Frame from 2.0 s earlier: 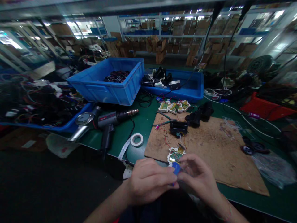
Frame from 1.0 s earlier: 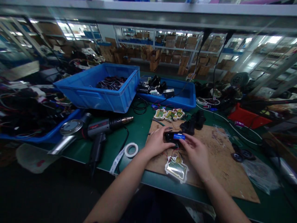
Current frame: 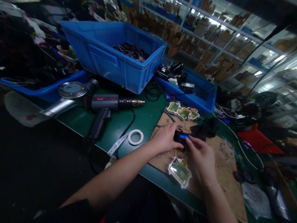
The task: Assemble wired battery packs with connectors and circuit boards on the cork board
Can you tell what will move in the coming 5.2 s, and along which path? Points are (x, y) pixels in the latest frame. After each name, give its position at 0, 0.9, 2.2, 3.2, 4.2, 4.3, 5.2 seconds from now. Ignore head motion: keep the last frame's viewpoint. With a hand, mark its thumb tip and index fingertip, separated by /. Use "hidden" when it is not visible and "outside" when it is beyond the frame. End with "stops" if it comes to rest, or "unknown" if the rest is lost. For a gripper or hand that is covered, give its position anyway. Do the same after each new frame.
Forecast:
black plastic housing: (181, 139) (179, 137) (178, 138) (182, 141) (187, 143) stops
white tape roll: (135, 138) (135, 138) (135, 138) (135, 138) (135, 138) (135, 138) (158, 162)
small pink and white connector: hidden hidden hidden hidden (168, 193) (166, 197) (164, 170)
left hand: (184, 148)/(182, 126) (182, 146)/(179, 124) (180, 146)/(178, 127) (165, 132)/(166, 129) (164, 189)/(163, 164) (149, 159)/(149, 148) (155, 161)/(162, 154)
right hand: (188, 139)/(188, 136) (186, 137)/(187, 136) (184, 136)/(186, 137) (185, 137)/(184, 132) (183, 197)/(172, 193) (183, 200)/(169, 196) (164, 175)/(161, 162)

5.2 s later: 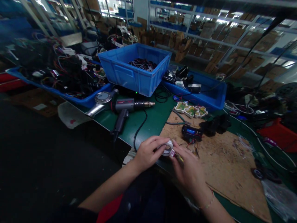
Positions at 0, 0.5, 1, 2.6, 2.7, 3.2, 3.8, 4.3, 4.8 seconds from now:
black plastic housing: (192, 134) (192, 134) (192, 134) (192, 134) (192, 134) (192, 134) (198, 134) stops
white tape roll: (167, 149) (167, 148) (170, 154) (174, 121) (163, 108) (157, 120) (153, 128) stops
small pink and white connector: (172, 153) (178, 151) (178, 155) (198, 132) (212, 129) (229, 145) (222, 143) (209, 130) (202, 134)
left hand: (164, 146)/(169, 140) (164, 150)/(164, 145) (164, 156)/(173, 151) (159, 131)/(180, 126) (153, 115)/(161, 106) (170, 126)/(174, 119) (195, 138)/(193, 137) (195, 139)/(192, 138) (199, 144)/(192, 137)
right hand: (172, 158)/(169, 148) (177, 156)/(177, 146) (179, 161)/(178, 152) (196, 136)/(195, 132) (211, 135)/(208, 128) (230, 147)/(222, 143) (225, 146)/(219, 142) (214, 131)/(212, 130) (205, 136)/(203, 136)

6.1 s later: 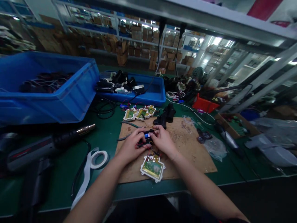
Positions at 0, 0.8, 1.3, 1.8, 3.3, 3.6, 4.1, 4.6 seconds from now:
green circuit board in white frame: (153, 168) (153, 168) (153, 168) (153, 168) (150, 168) (152, 168) (148, 165) (134, 157)
left hand: (149, 145)/(144, 144) (149, 145)/(147, 143) (150, 146)/(147, 143) (139, 139)/(139, 130) (141, 179)/(144, 172) (142, 177)/(145, 172) (136, 166)/(134, 164) (127, 165)/(127, 161)
right hand: (150, 134)/(152, 128) (193, 124)/(193, 127) (196, 168)/(190, 166) (189, 161)/(188, 162) (153, 172)/(151, 172) (159, 171)/(159, 170) (164, 160)/(162, 158) (161, 145)/(158, 142)

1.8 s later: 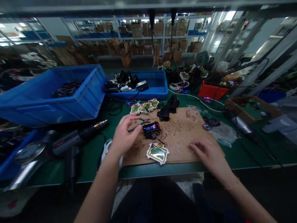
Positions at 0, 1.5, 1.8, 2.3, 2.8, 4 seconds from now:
green circuit board in white frame: (158, 154) (155, 153) (157, 153) (152, 149) (139, 142) (139, 147)
left hand: (141, 126)/(141, 119) (147, 160)/(149, 155) (147, 158)/(149, 155) (139, 147)/(139, 147) (131, 146)/(132, 145) (128, 151)/(128, 148)
right hand: (191, 145)/(192, 147) (156, 155)/(155, 155) (161, 153)/(161, 153) (165, 144)/(164, 143) (160, 130)/(158, 128) (157, 134)/(155, 131)

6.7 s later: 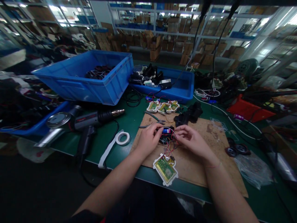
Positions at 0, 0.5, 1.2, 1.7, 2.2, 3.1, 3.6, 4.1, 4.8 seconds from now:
left hand: (162, 129)/(164, 128) (162, 127)/(163, 127) (162, 127)/(163, 127) (163, 127)/(163, 125) (164, 127)/(164, 127) (160, 125)/(158, 123) (160, 125)/(158, 127) (156, 134)/(159, 125) (159, 138)/(159, 125)
right hand: (176, 136)/(175, 131) (174, 130)/(177, 126) (173, 127)/(173, 127) (172, 127)/(172, 129) (172, 128)/(172, 129) (172, 128)/(172, 130) (173, 128)/(172, 130) (173, 133)/(171, 128) (169, 140)/(171, 127)

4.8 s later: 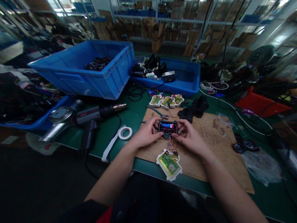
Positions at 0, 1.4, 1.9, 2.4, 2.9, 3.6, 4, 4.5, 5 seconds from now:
blue battery pack: (166, 125) (167, 126) (167, 125) (168, 124) (171, 125) (177, 126) (172, 125) (174, 125) hidden
black plastic housing: (168, 128) (168, 128) (169, 127) (170, 126) (172, 128) (179, 128) (172, 128) (171, 130) (172, 131)
left hand: (162, 134)/(162, 120) (169, 136)/(163, 119) (162, 133)/(163, 120) (164, 133)/(164, 119) (166, 126)/(163, 129) (176, 126)/(175, 128) (170, 125)/(168, 126) (169, 127)/(171, 124) (173, 125)/(172, 125)
right hand: (173, 135)/(175, 122) (172, 137)/(175, 123) (172, 136)/(175, 121) (176, 133)/(176, 120) (180, 128)/(180, 119) (178, 131)/(178, 120) (178, 130)/(176, 121) (174, 125)/(175, 122) (175, 125)/(177, 120)

